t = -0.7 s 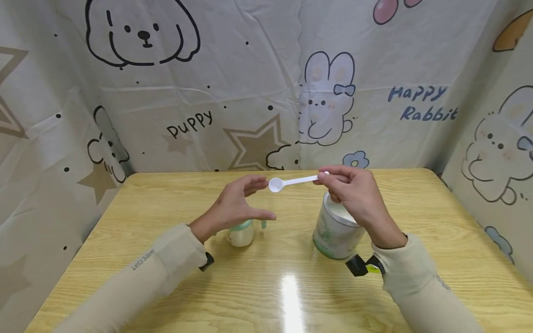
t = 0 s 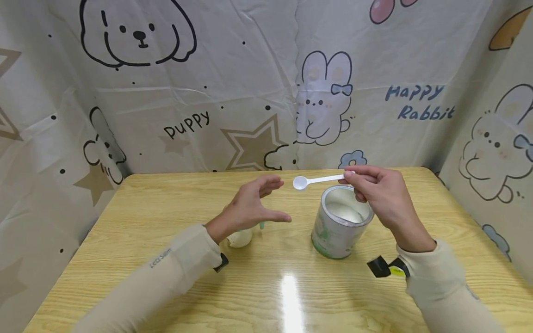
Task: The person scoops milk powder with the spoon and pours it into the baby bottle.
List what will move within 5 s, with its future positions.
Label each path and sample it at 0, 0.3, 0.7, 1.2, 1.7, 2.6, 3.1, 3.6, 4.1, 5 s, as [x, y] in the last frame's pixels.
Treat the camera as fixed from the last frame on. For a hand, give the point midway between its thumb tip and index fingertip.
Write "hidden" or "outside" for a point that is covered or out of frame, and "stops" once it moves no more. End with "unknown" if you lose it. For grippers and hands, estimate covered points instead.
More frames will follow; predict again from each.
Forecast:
white plastic measuring spoon: [320, 179] [332, 180] [346, 183] [359, 188] [361, 197] [359, 206] [340, 201] [341, 205] [355, 199] [357, 193]
left hand: [285, 197] [292, 199] [300, 202] [310, 205] [320, 207] [332, 208] [332, 208] [332, 208] [332, 208] [324, 205]
right hand: [342, 173] [354, 173] [367, 176] [379, 181] [379, 188] [360, 196] [342, 195] [345, 194] [371, 184] [373, 181]

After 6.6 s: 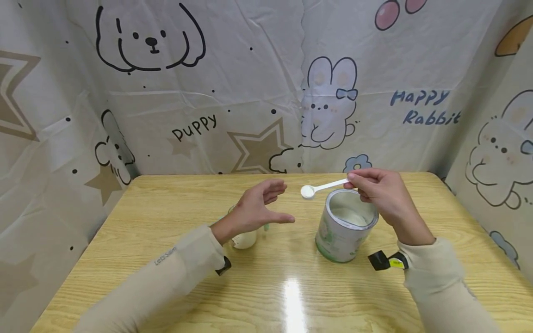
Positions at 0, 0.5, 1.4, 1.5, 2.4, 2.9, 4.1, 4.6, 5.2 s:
white plastic measuring spoon: [326, 186] [313, 185] [286, 190] [282, 190] [257, 203] [256, 209] [295, 185] [312, 183] [334, 185]
left hand: [288, 199] [273, 197] [252, 203] [250, 203] [247, 216] [247, 215] [265, 199] [277, 198] [294, 200]
right hand: [346, 176] [333, 175] [305, 179] [301, 180] [273, 199] [271, 206] [315, 181] [332, 179] [354, 180]

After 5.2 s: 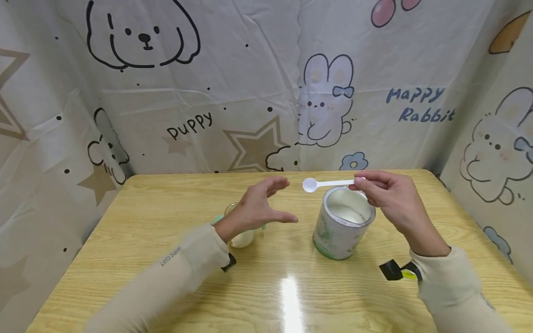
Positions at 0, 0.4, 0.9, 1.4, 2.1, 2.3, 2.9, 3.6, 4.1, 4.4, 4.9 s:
white plastic measuring spoon: [331, 183] [346, 186] [355, 196] [354, 200] [353, 211] [353, 216] [350, 202] [358, 200] [360, 195] [360, 190] [354, 186]
left hand: [291, 199] [304, 201] [318, 205] [328, 207] [332, 208] [333, 209] [332, 208] [328, 208] [318, 206] [312, 203] [300, 200]
right hand: [351, 178] [367, 181] [376, 185] [368, 193] [358, 207] [353, 206] [364, 191] [377, 189] [381, 184] [381, 181] [376, 177]

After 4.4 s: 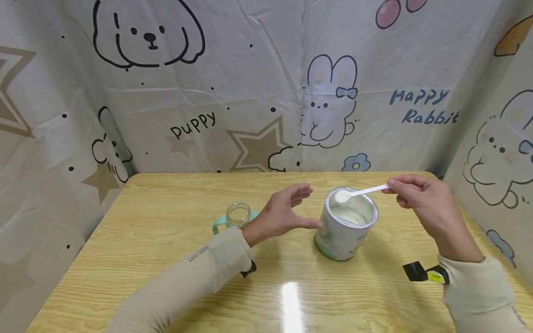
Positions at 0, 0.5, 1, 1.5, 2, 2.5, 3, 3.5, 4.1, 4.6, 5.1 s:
white plastic measuring spoon: [363, 191] [357, 187] [345, 185] [334, 184] [320, 186] [305, 187] [294, 187] [279, 186] [266, 189] [255, 202] [253, 206]
left hand: [314, 204] [303, 200] [292, 198] [281, 195] [268, 192] [256, 193] [246, 197] [244, 206] [243, 211] stops
right hand: [384, 182] [380, 178] [367, 176] [356, 173] [341, 175] [327, 177] [314, 176] [300, 176] [285, 181] [272, 193] [268, 202]

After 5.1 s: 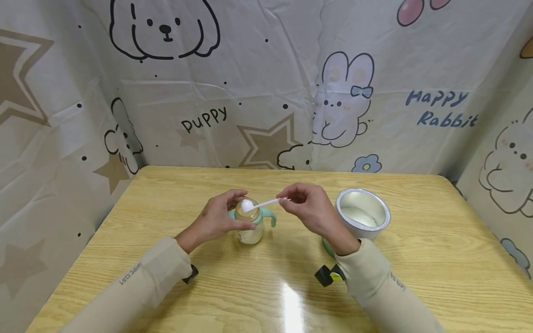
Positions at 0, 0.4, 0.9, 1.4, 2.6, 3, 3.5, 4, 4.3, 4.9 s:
white plastic measuring spoon: [263, 203] [264, 203] [267, 200] [280, 193] [326, 187] [338, 188] [353, 189] [366, 191] [374, 194] [374, 205]
left hand: [252, 208] [252, 208] [253, 208] [260, 200] [287, 198] [299, 198] [311, 200] [321, 203] [330, 206] [342, 207]
right hand: [279, 200] [280, 199] [286, 192] [301, 185] [349, 179] [362, 180] [377, 180] [391, 182] [398, 184] [393, 191]

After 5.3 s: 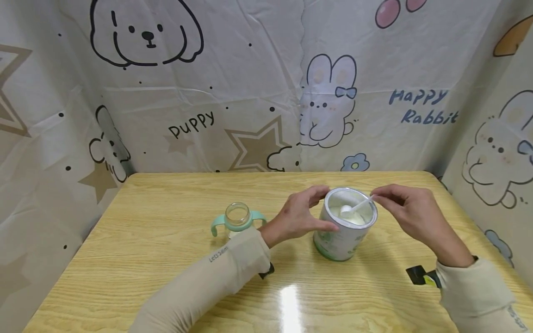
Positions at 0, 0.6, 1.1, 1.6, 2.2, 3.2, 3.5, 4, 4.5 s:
white plastic measuring spoon: [358, 206] [359, 217] [355, 209] [363, 203] [366, 202] [360, 190] [356, 186] [340, 183] [326, 183]
left hand: [333, 208] [333, 207] [333, 208] [332, 207] [331, 208] [320, 202] [312, 198] [292, 192] [278, 188]
right hand: [370, 196] [360, 206] [365, 197] [383, 192] [387, 192] [381, 181] [377, 177] [362, 174] [348, 172]

